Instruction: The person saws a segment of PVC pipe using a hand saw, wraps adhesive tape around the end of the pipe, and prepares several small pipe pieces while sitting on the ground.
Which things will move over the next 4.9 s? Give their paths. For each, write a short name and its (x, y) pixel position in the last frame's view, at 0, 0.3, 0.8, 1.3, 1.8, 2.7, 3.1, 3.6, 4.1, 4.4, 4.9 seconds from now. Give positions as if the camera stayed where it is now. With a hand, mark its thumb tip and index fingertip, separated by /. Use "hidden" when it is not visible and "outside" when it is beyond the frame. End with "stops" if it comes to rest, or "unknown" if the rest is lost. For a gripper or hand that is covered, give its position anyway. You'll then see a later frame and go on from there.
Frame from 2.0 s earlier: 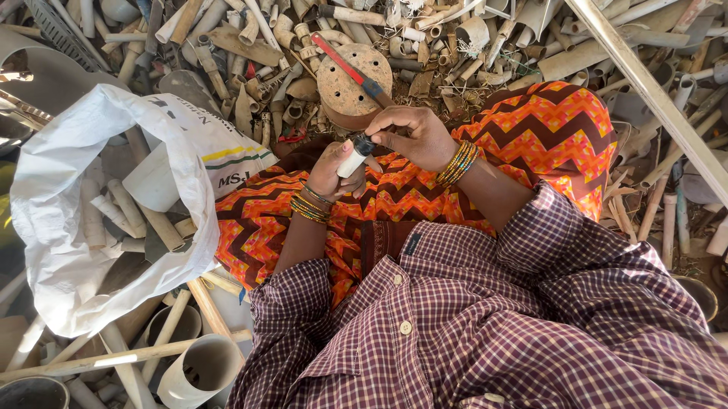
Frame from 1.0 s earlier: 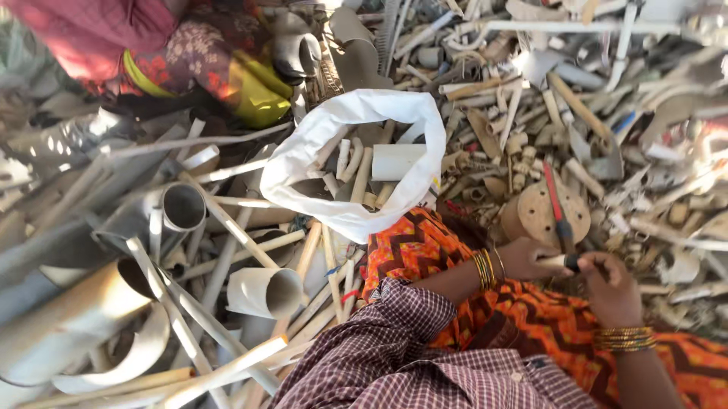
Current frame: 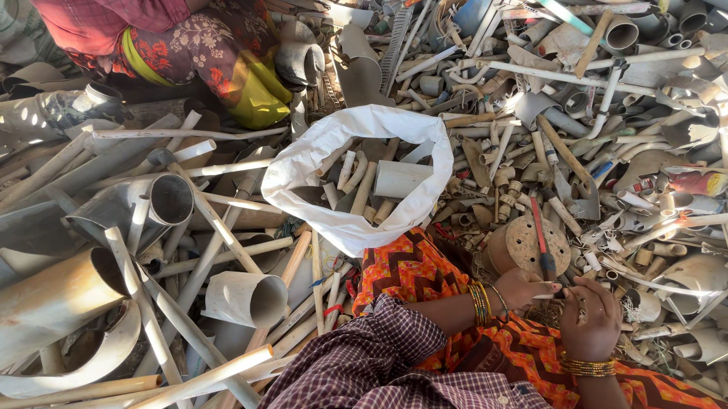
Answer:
short white PVC pipe piece with black taped end: (551, 291) (555, 289) (557, 290) (560, 291) (557, 294) (568, 286) (568, 287) (561, 303) (566, 319) (572, 323) (548, 285)
left hand: (558, 287)/(547, 301) (563, 285)/(552, 301) (564, 300)/(555, 279) (566, 302)/(555, 291) (561, 282)/(563, 308) (573, 298)/(571, 274) (571, 301)/(565, 287) (560, 314)/(568, 294) (572, 337)/(573, 322) (579, 335)/(575, 334) (555, 291)/(550, 291)
right hand: (571, 292)/(574, 292) (577, 288)/(579, 289) (594, 291)/(579, 306) (587, 295)/(584, 301) (593, 298)/(590, 309) (603, 292)/(589, 286) (594, 291)/(579, 299) (582, 308)/(569, 313) (588, 330)/(580, 338) (597, 338)/(596, 352) (551, 310)/(553, 309)

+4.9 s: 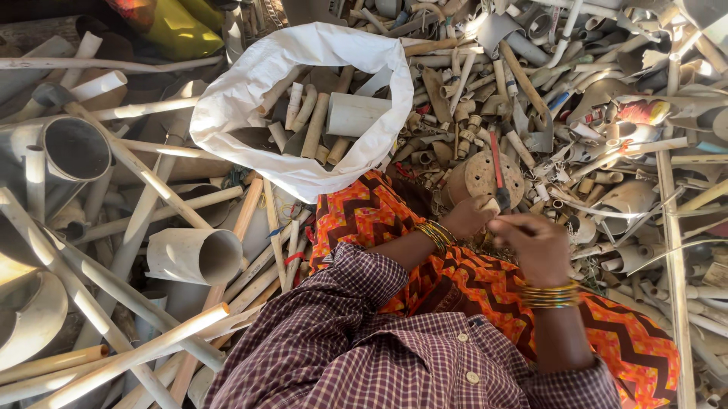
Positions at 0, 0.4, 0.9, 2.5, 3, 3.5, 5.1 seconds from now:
short white PVC pipe piece with black taped end: (495, 203) (488, 203) (560, 235) hidden hidden hidden hidden
left hand: (501, 209)/(497, 209) (494, 205)/(499, 205) (547, 265)/(554, 212) outside outside outside outside
right hand: (495, 223)/(497, 223) (354, 238)/(336, 205) (548, 240)/(552, 231) (565, 262)/(563, 263) (563, 258)/(562, 259) unknown

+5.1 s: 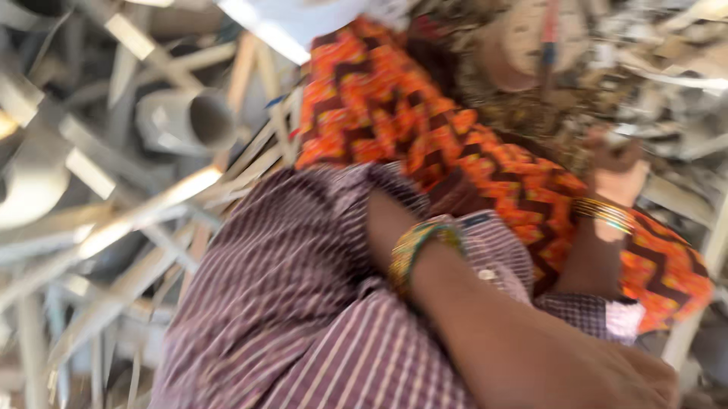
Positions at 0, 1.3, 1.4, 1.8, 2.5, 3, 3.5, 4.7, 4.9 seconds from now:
short white PVC pipe piece with black taped end: hidden (624, 130) (629, 105) (612, 114) (571, 110) (572, 114) (568, 114) (532, 89) (557, 91)
left hand: outside (508, 323)/(514, 326) (499, 340)/(502, 345) (583, 125)/(584, 97) (571, 125)/(579, 100) (566, 131)/(580, 102) (565, 129)/(578, 103) (547, 91)/(533, 80) (566, 101)/(561, 78)
right hand: (600, 134)/(609, 147) (600, 132)/(596, 131) (596, 115)/(595, 120) (588, 115)/(604, 115) (596, 121)/(597, 110) (597, 125)/(601, 111) (590, 127)/(595, 113) (582, 113)/(591, 137) (600, 116)/(611, 132)

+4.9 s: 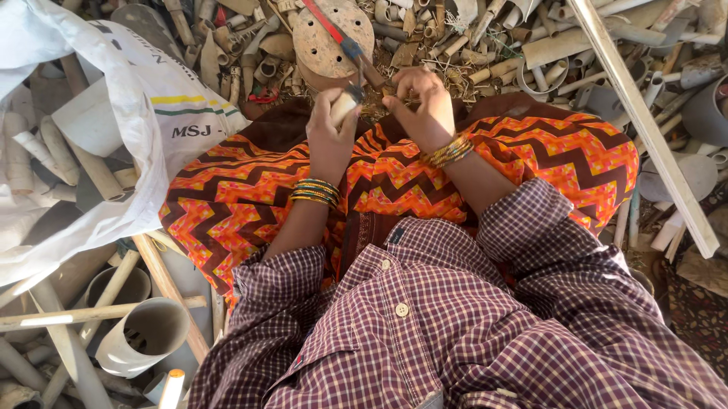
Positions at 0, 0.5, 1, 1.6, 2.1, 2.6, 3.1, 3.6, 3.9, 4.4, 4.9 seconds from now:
short white PVC pipe piece with black taped end: (345, 103) (365, 110) (373, 99) (372, 107) (371, 115) (353, 98) (343, 88) (353, 87) (344, 94) (354, 110) (362, 110)
left hand: (357, 106)/(339, 93) (362, 118)/(360, 98) (373, 114)/(364, 102) (370, 97)/(382, 112) (353, 91)/(378, 132) (354, 82)/(359, 84) (355, 87)/(355, 88) (361, 90)/(359, 85) (359, 100)/(352, 84) (368, 116)/(355, 100) (370, 117)/(370, 102)
right hand: (387, 98)/(405, 101) (396, 77)/(388, 127) (388, 87)/(389, 104) (389, 89)/(391, 109) (401, 87)/(409, 113) (394, 90)/(377, 85) (439, 34)/(437, 62) (246, 307)/(196, 276) (368, 101)/(362, 91) (385, 102)/(382, 96) (382, 104)/(374, 94)

